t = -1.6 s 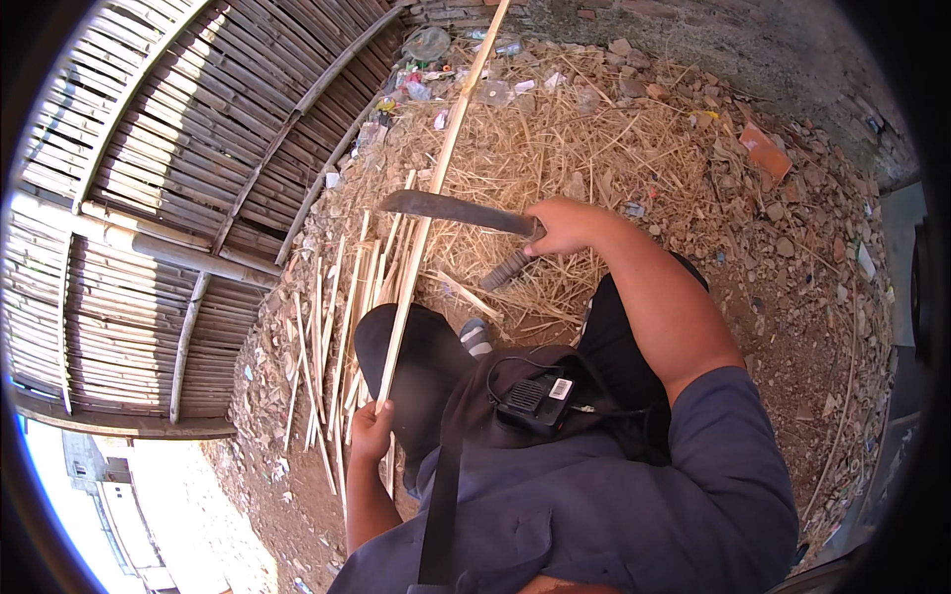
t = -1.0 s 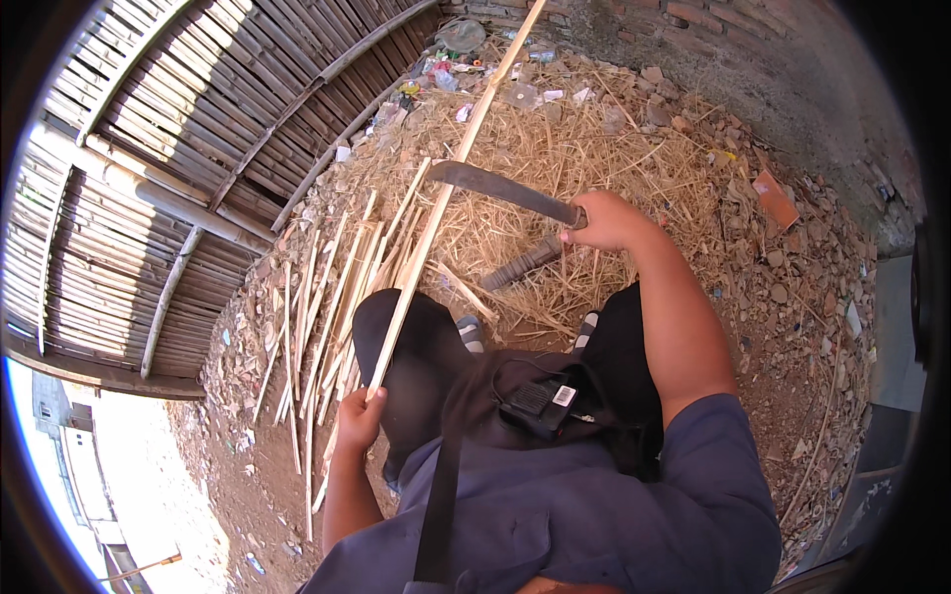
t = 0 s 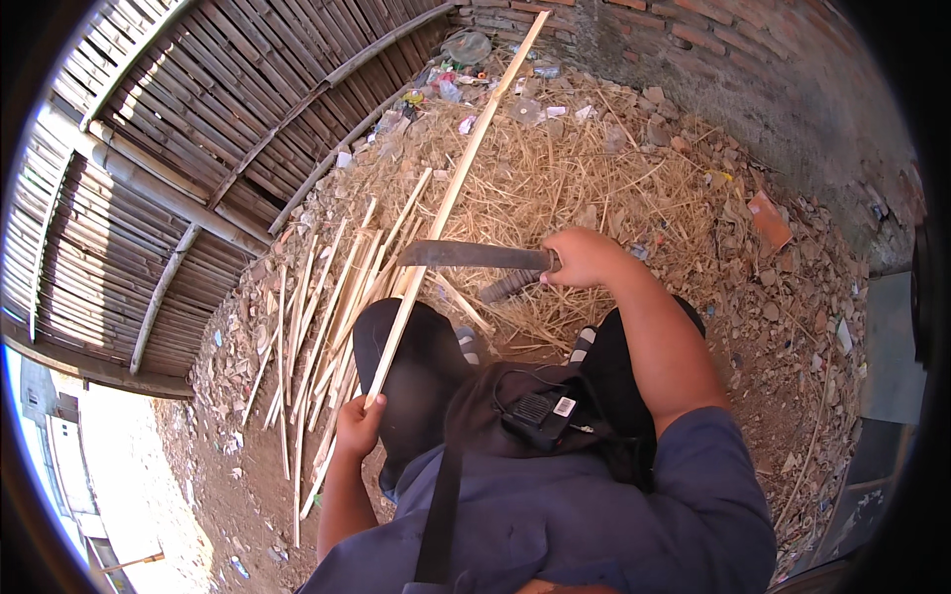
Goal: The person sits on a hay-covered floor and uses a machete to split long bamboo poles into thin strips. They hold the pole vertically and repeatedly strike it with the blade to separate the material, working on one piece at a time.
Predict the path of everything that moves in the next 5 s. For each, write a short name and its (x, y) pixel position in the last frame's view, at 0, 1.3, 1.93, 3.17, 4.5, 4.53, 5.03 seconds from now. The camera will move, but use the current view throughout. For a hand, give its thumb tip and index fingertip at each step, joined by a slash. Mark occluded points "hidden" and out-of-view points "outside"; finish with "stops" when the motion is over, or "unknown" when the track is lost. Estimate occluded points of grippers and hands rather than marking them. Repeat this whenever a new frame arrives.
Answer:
machete with dark curved blade: (487, 255) (498, 234) (508, 223) (501, 225) (496, 228) (487, 243) (509, 207)
right hand: (547, 279)/(555, 262) (554, 268)/(561, 251) (558, 265)/(564, 246) (553, 271)/(558, 251) (550, 269)/(562, 254) (547, 276)/(557, 259) (561, 256)/(567, 245)

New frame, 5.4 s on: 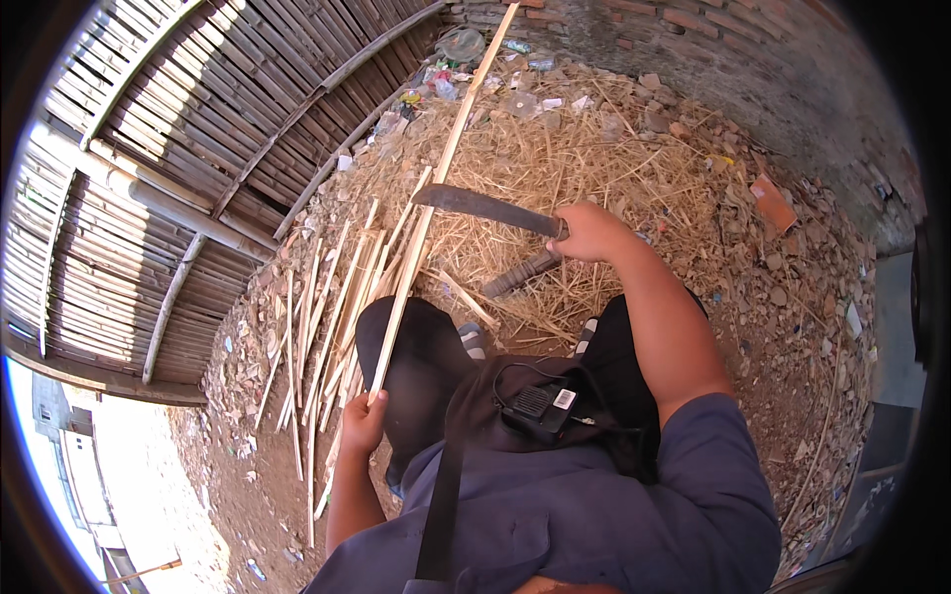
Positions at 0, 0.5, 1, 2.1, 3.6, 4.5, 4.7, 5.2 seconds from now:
machete with dark curved blade: (499, 209) (480, 249) (495, 216) (493, 223) (484, 232) (486, 249) (495, 238) (491, 254)
long pale bamboo strip: (434, 193) (434, 191) (429, 181) (432, 187) (415, 193) (460, 217) (472, 224) (474, 232)
right hand: (553, 250)/(562, 237) (543, 272)/(548, 255) (546, 261)/(553, 245) (545, 265)/(551, 248) (540, 273)/(545, 254) (550, 273)/(554, 255) stops

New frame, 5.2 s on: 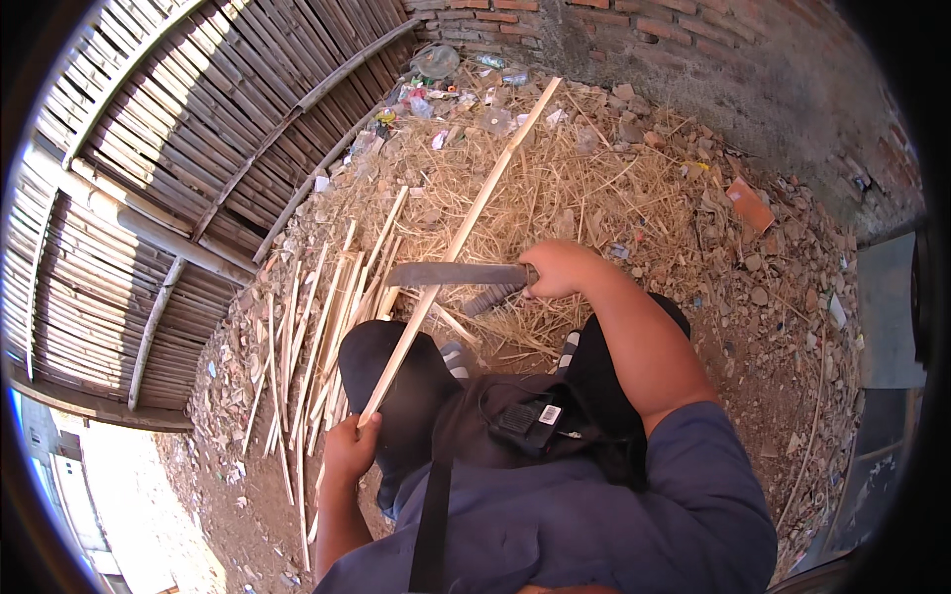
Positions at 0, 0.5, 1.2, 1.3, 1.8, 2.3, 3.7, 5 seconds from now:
machete with dark curved blade: (470, 273) (460, 284) (494, 215) (507, 198) (499, 200) (470, 255) (493, 221) (484, 234)
long pale bamboo strip: (452, 252) (455, 242) (449, 240) (452, 239) (447, 238) stops
right hand: (531, 291)/(534, 274) (525, 298)/(530, 283) (537, 264)/(547, 250) (542, 256)/(553, 243) (537, 256)/(551, 242) (524, 286)/(535, 268) (538, 270)/(548, 255) (535, 278)/(543, 259)

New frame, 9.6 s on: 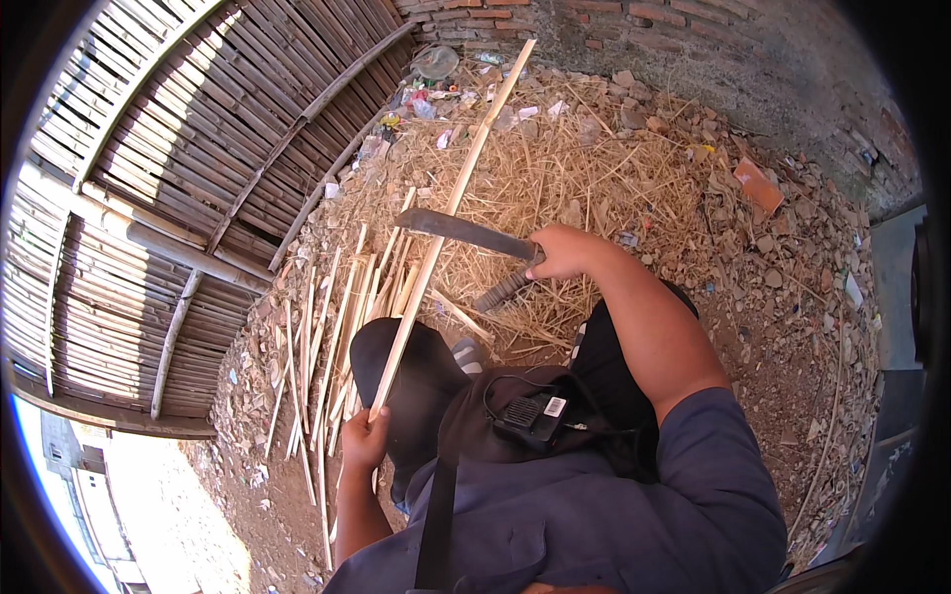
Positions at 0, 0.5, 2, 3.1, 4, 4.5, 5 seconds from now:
machete with dark curved blade: (477, 233) (476, 234) (475, 241) (459, 280) (492, 193) (481, 176) (462, 239)
long pale bamboo strip: (443, 230) (442, 228) (438, 227) (439, 228) (446, 202) (455, 217) (470, 228)
right hand: (530, 278)/(536, 258) (529, 279)/(535, 259) (541, 268)/(544, 249) (527, 289)/(533, 269) (539, 248)/(549, 232) (530, 234)/(540, 218) (528, 261)/(537, 244)

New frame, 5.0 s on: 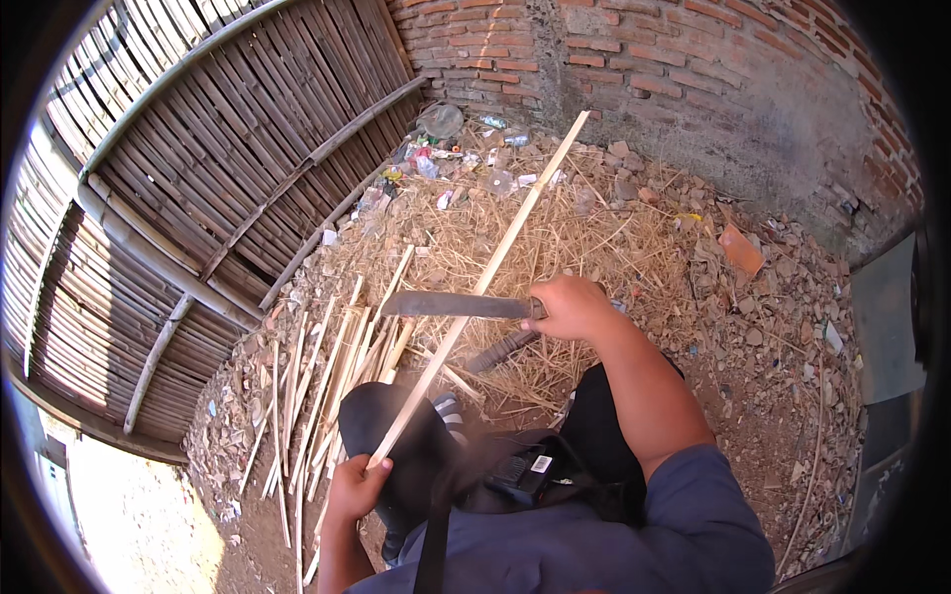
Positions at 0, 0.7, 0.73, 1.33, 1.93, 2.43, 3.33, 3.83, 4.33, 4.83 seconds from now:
machete with dark curved blade: (470, 304) (491, 279) (483, 292) (469, 314) (466, 333) (480, 296) (495, 251) (535, 224) (542, 213) (537, 227)
long pale bamboo strip: (475, 294) (469, 292) (467, 293) (464, 284) (470, 283) (470, 279) (474, 284) (366, 308) (248, 298) hidden
left hand: (389, 462)/(375, 480) (395, 449)/(379, 469) (395, 448)/(379, 469) (396, 448)/(378, 468) (395, 451)/(377, 471) (396, 451)/(378, 469) (395, 453)/(377, 471) (300, 468)/(287, 485) (237, 459)/(219, 459) (370, 478)/(346, 474)
right hand: (530, 328)/(539, 313) (545, 316)/(549, 303) (541, 324)/(543, 310) (534, 338)/(534, 323) (529, 341)/(527, 323) (537, 327)/(539, 310) (540, 305)/(546, 293) (565, 286)/(575, 273) (562, 279)/(577, 274) (569, 287)/(582, 278)

